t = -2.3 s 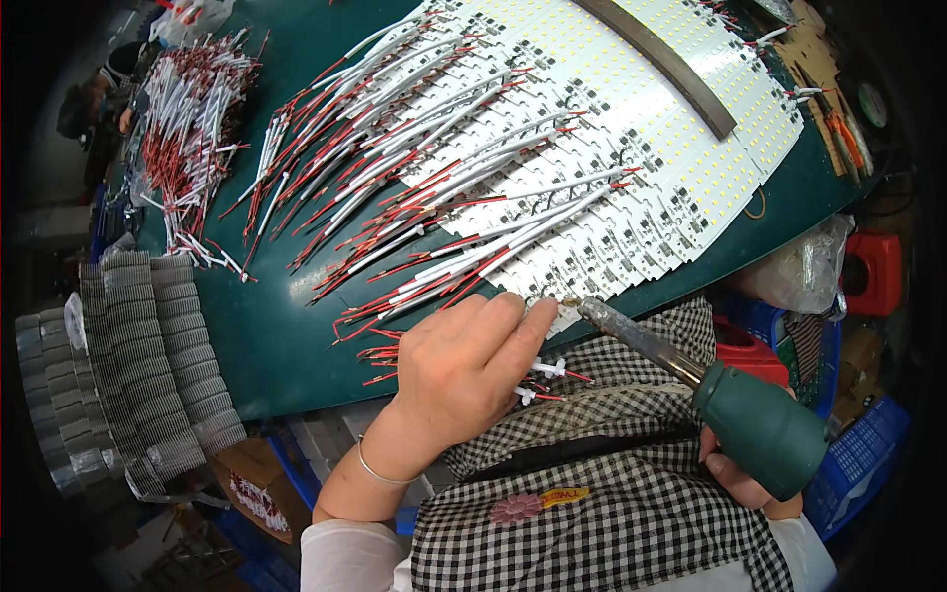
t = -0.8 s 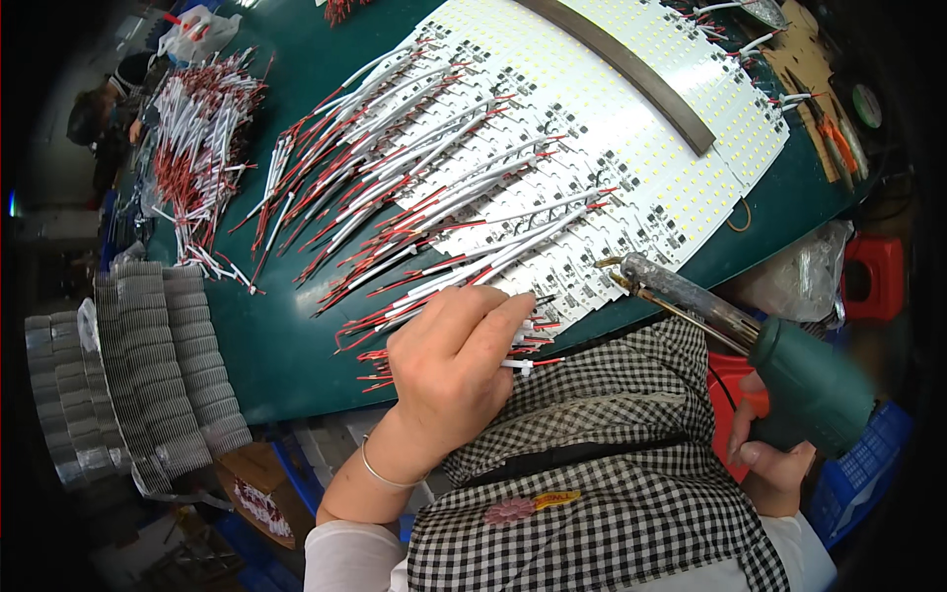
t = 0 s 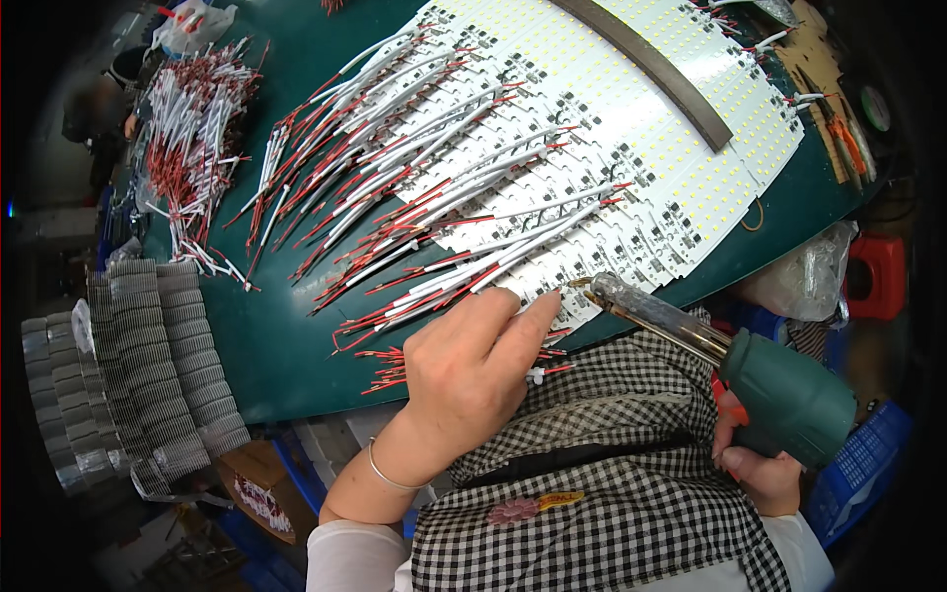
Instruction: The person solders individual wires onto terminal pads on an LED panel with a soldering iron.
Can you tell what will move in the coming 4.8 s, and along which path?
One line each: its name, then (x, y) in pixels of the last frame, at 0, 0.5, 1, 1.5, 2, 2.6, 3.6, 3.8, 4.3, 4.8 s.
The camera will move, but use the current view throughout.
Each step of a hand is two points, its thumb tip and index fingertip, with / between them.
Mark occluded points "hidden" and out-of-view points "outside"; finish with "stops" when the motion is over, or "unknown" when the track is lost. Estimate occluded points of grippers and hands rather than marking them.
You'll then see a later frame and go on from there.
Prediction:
green soldering gun: (750, 366) (731, 372) (771, 357) (746, 389) (730, 404) (795, 382) (785, 362) (781, 359) (752, 364) (745, 357)
small bunch of white and red wires: (533, 370) (536, 372) (533, 369) (524, 374) (533, 380) (532, 378) (537, 358) (546, 353) stops
left hand: (513, 333)/(548, 299) (511, 336)/(548, 296) (505, 332)/(544, 291) (510, 340)/(556, 305) (509, 352)/(557, 305) (519, 343)/(551, 304) (530, 309)/(558, 288) (533, 306)/(564, 288) (521, 324)/(567, 289) (530, 313)/(564, 285)
right hand: (721, 458)/(735, 378) (714, 442)/(717, 375) (736, 455)/(746, 373) (712, 472)/(726, 404) (704, 464)/(710, 442) (748, 465)/(773, 379) (744, 459)/(773, 372) (742, 456)/(770, 373) (727, 457)/(749, 371) (772, 417)/(743, 370)

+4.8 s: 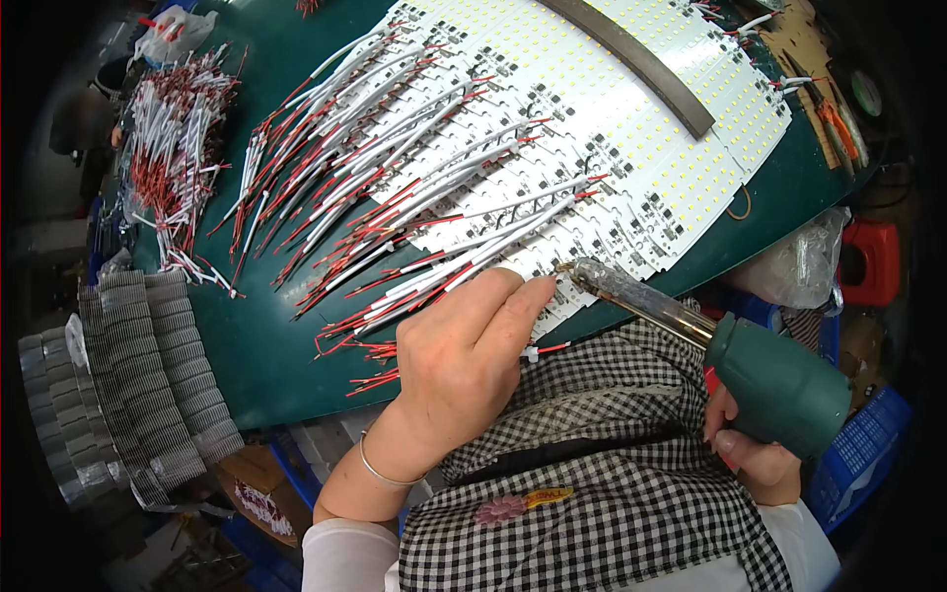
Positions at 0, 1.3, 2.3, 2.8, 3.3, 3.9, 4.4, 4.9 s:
green soldering gun: (734, 351) (741, 378) (802, 347) (776, 352) (754, 348) (790, 328) (778, 372) (753, 369)
small bunch of white and red wires: (528, 352) (526, 349) (490, 384) (545, 356) (550, 346) (546, 344) (546, 344) (554, 351)
left hand: (508, 311)/(541, 282) (495, 320)/(547, 289) (469, 330)/(503, 281) (513, 324)/(566, 279) (517, 327)/(563, 271) (519, 313)/(566, 277) (507, 318)/(569, 279) (513, 329)/(574, 282)
right hand: (762, 413)/(732, 363) (726, 444)/(723, 390) (755, 451)/(779, 364) (736, 449)/(769, 361) (728, 437)/(742, 358) (751, 427)/(757, 354) (738, 463)/(756, 387) (724, 455)/(739, 384)

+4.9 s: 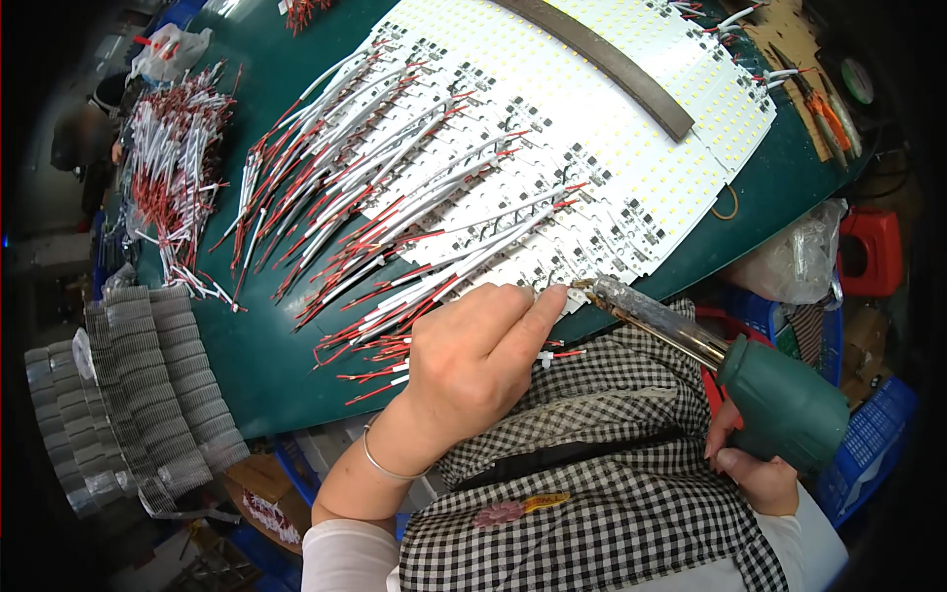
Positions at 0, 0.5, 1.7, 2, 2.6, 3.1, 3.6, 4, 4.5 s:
green soldering gun: (747, 371) (772, 371) (795, 352) (789, 353) (780, 358) (759, 349) (762, 350) (782, 341) (775, 372)
left hand: (504, 335)/(560, 290) (519, 330)/(559, 290) (530, 309)/(556, 277) (515, 317)/(569, 280) (515, 324)/(569, 276) (525, 313)/(574, 274) (522, 317)/(577, 270) (523, 317)/(576, 274) (526, 308)/(575, 282)
right hand: (717, 458)/(733, 386) (715, 471)/(738, 393) (754, 448)/(782, 361) (750, 447)/(782, 361) (744, 454)/(775, 360) (739, 431)/(755, 359) (732, 435)/(754, 357) (747, 437)/(765, 350) (742, 457)/(758, 382)

